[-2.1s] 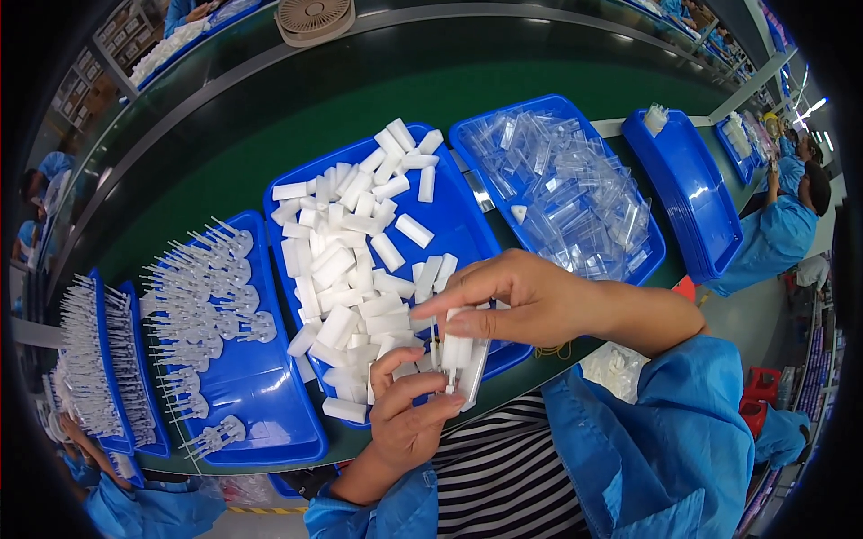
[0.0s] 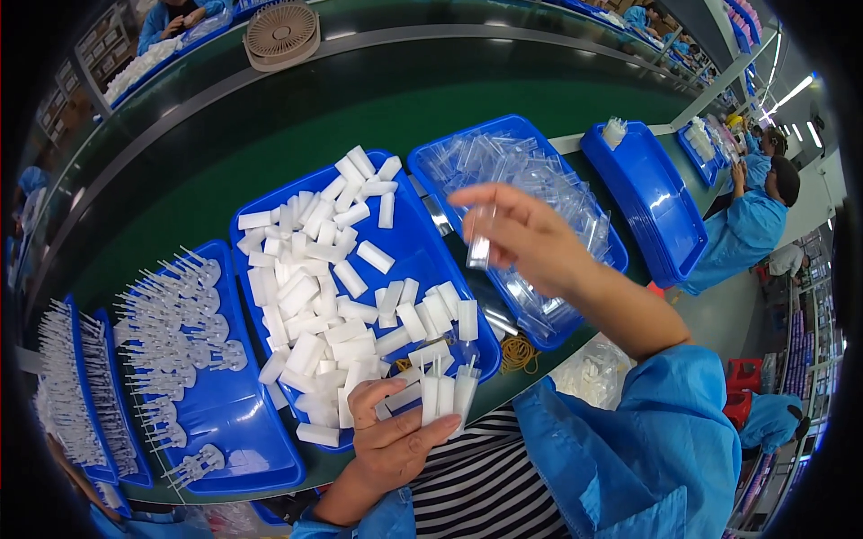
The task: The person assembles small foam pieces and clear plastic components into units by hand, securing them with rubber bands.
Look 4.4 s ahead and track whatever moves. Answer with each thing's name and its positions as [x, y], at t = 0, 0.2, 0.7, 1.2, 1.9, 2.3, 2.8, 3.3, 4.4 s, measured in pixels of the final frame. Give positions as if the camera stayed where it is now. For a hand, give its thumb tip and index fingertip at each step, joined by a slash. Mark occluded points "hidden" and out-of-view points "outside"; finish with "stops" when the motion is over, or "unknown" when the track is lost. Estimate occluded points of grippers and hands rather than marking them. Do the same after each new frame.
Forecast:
clear plastic sleeve: [481, 237] [466, 313] [444, 317] [459, 309] [458, 324] [458, 336] [456, 340] [455, 345] [462, 377]
left hand: [447, 432]/[455, 417] [448, 430]/[460, 415] [448, 429]/[463, 414] [449, 428]/[463, 413] [453, 429]/[465, 412] [450, 425]/[463, 410] [448, 426]/[456, 409] [451, 427]/[435, 385] [445, 427]/[430, 420]
right hand: [477, 224]/[458, 204] [459, 290]/[424, 276] [452, 290]/[417, 283] [456, 299]/[439, 281] [447, 322]/[420, 287] [445, 341]/[416, 301] [447, 344]/[415, 305] [449, 353]/[419, 309] [469, 384]/[431, 344]

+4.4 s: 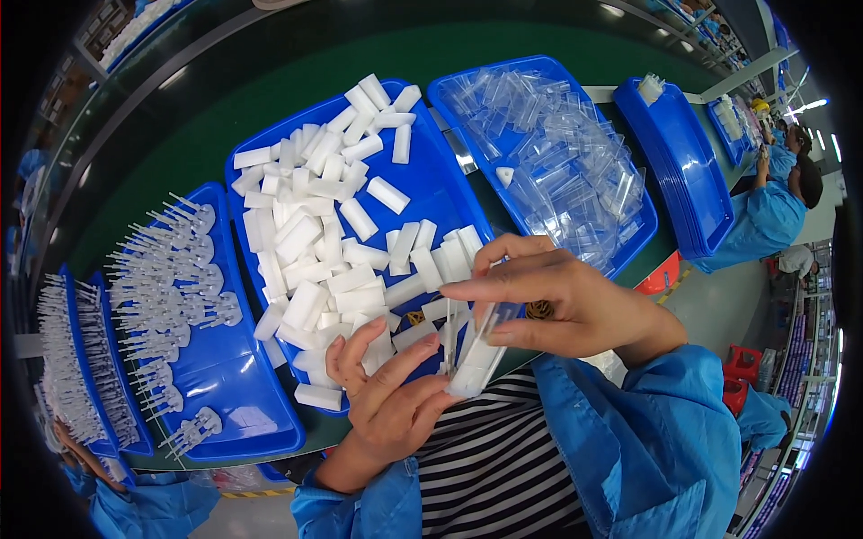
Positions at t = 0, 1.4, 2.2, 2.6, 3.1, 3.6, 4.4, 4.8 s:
white pronged holder with foam and clear sleeves: [468, 367] [468, 378] [482, 393] [484, 392] [480, 388] [455, 380] [440, 352] [443, 356]
white foam wedge: [472, 369] [462, 379] [477, 396] [480, 396] [484, 394] [449, 386] hidden hidden
clear plastic sleeve: [483, 340] [468, 373] [484, 392] [487, 391] [487, 389] [450, 380] hidden hidden
white foam wedge: [388, 195] [388, 195] [388, 195] [388, 195] [388, 195] [388, 195] [417, 225] [440, 266]
left hand: [458, 391]/[441, 383] [455, 400]/[438, 391] [459, 412]/[447, 399] [459, 409]/[450, 399] [462, 414]/[451, 405] [452, 412]/[433, 409] [444, 393]/[435, 383] [446, 393]/[443, 386]
right hand: [489, 347]/[449, 300] [505, 351]/[482, 340] [517, 373]/[509, 355] [516, 366]/[518, 352] [527, 382]/[491, 364] [464, 319]/[438, 296] [424, 227]/[380, 210] [449, 267]/[392, 244]

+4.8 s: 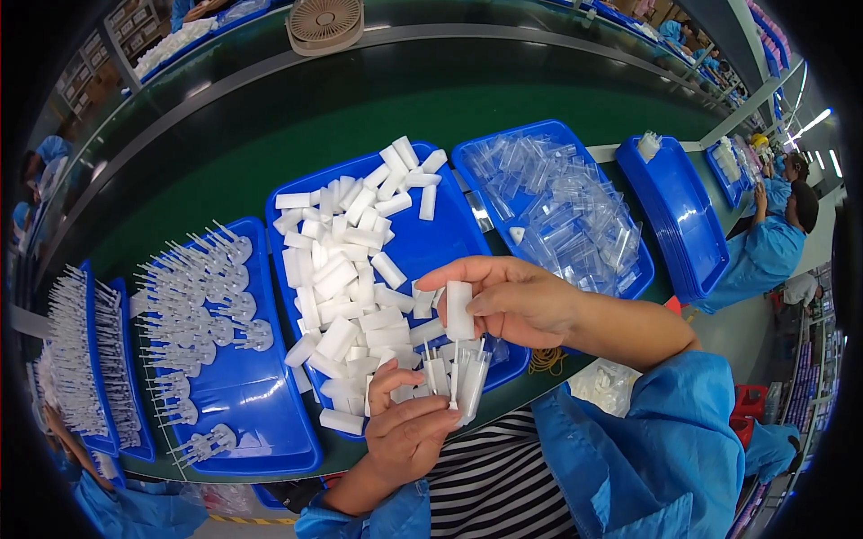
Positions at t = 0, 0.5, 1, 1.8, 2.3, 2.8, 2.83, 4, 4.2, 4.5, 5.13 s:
white pronged holder with foam and clear sleeves: [458, 388] [463, 389] [470, 392] [475, 399] [480, 406] [481, 407] [481, 405] [474, 385] stops
white foam wedge: [460, 310] [468, 339] [476, 375] [478, 380] [476, 397] [477, 395] [477, 393] [465, 388] stops
clear plastic sleeve: hidden hidden hidden hidden hidden hidden hidden [534, 220] [507, 305] [484, 319] [490, 334]
left hand: [459, 422]/[458, 414] [455, 417]/[462, 413] [464, 425]/[472, 419] [477, 426]/[454, 420] [478, 427]/[454, 421] [479, 424]/[496, 411] [479, 425]/[496, 411] [474, 415]/[491, 398] stops
right hand: [468, 310]/[420, 289] [472, 333]/[440, 312] [484, 373]/[479, 361] [490, 378]/[464, 368] [489, 393]/[462, 377] [484, 396]/[463, 374] [488, 382]/[466, 356] [525, 232]/[527, 200] [509, 303]/[492, 261] [485, 326]/[458, 281] [490, 345]/[470, 315]

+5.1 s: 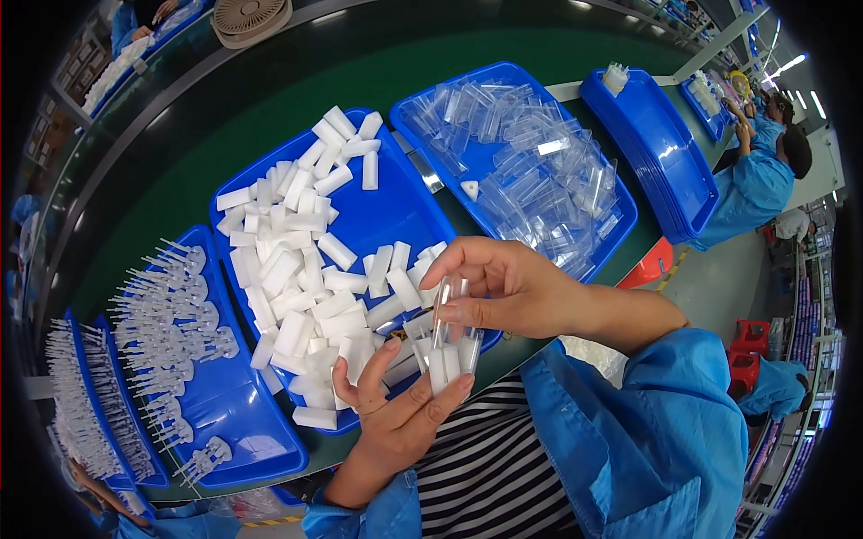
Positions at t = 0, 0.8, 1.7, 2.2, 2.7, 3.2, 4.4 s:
white pronged holder with foam and clear sleeves: [448, 362] [446, 372] [451, 371] [454, 372] [454, 373] [449, 379] [393, 384]
white foam wedge: [438, 369] [440, 377] [450, 377] [453, 378] [456, 379] [453, 378] hidden
clear plastic sleeve: [449, 310] [447, 319] [448, 320] [454, 322] [459, 328] [450, 371] [390, 383]
left hand: [452, 395]/[466, 380] [446, 395]/[428, 362] [451, 393]/[443, 362] [454, 400]/[434, 367] [457, 396]/[444, 368] [444, 399]/[425, 402] [417, 418]/[383, 410]
right hand: [450, 322]/[424, 291] [453, 334]/[429, 297] [453, 331]/[428, 297] [457, 337]/[433, 304] [461, 343]/[439, 310] [454, 384]/[431, 357] [343, 217]/[328, 216]

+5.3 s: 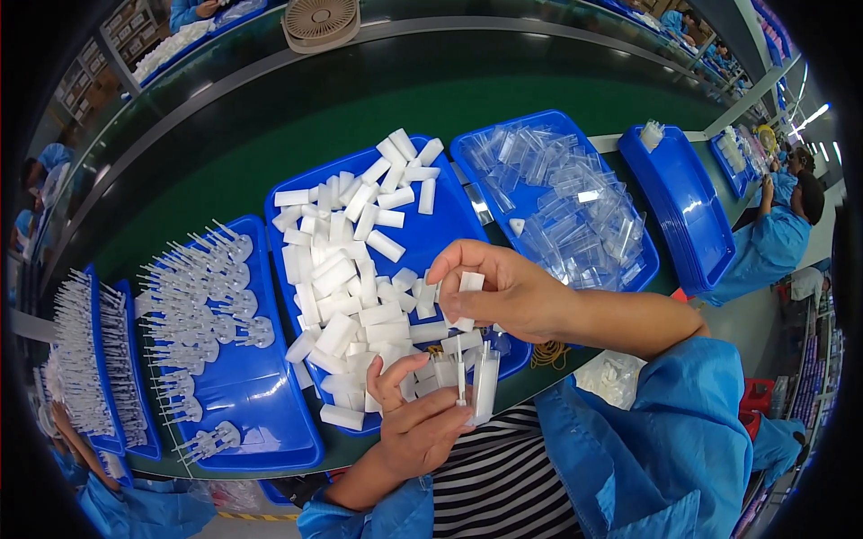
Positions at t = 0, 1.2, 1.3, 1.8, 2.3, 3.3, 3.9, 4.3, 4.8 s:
white foam wedge: [467, 300] [464, 384] [463, 384] [472, 395] [455, 388] [459, 380] [471, 391] [465, 387] [464, 386]
left hand: [469, 421]/[468, 410] [468, 418]/[450, 415] [469, 419]/[448, 411] [472, 423]/[488, 414] [458, 416]/[482, 408] [449, 410]/[482, 393] [466, 419]/[494, 407] [460, 413]/[488, 401] [465, 414]/[467, 386]
right hand: [446, 308]/[432, 288] [467, 391]/[438, 370] [473, 388]/[445, 365] [482, 409]/[460, 383] [558, 185]/[545, 188] [547, 221]/[537, 197] [494, 322]/[470, 296] [493, 325]/[469, 291] [490, 333]/[466, 296]

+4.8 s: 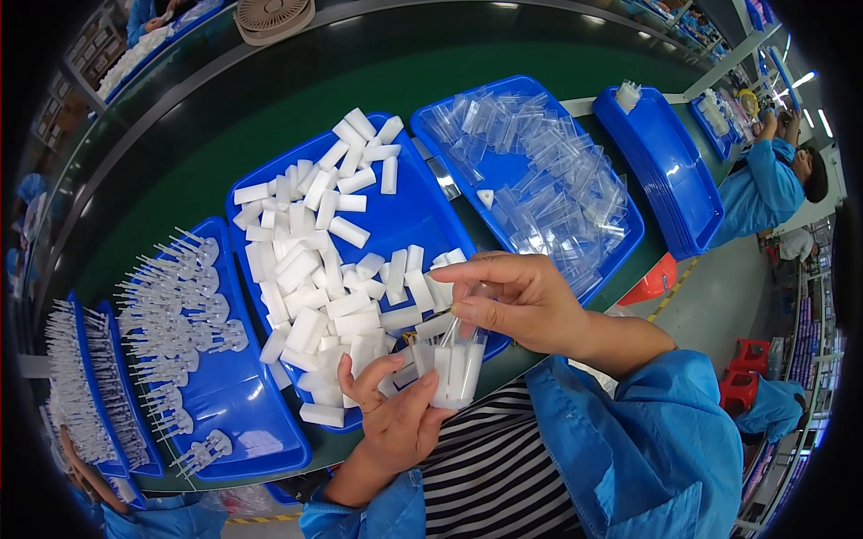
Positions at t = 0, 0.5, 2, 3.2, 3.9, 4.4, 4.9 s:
white pronged holder with foam and clear sleeves: [450, 373] [457, 374] [458, 380] [484, 389] [469, 418] [457, 398] [452, 386]
white foam wedge: [442, 373] [454, 378] [462, 377] hidden hidden hidden hidden
clear plastic sleeve: [462, 321] [465, 328] [459, 370] hidden hidden hidden hidden
left hand: [446, 403]/[444, 373] [466, 409]/[454, 371] [460, 410]/[416, 416] [465, 371]/[467, 316] [513, 446]/[505, 410] [505, 415]/[492, 392] [495, 390]/[486, 371]
right hand: [463, 316]/[433, 279] [461, 331]/[436, 298] [449, 388]/[414, 342] [467, 420]/[431, 364] [531, 384]/[525, 359] [526, 317]/[533, 318] [531, 318]/[531, 316]

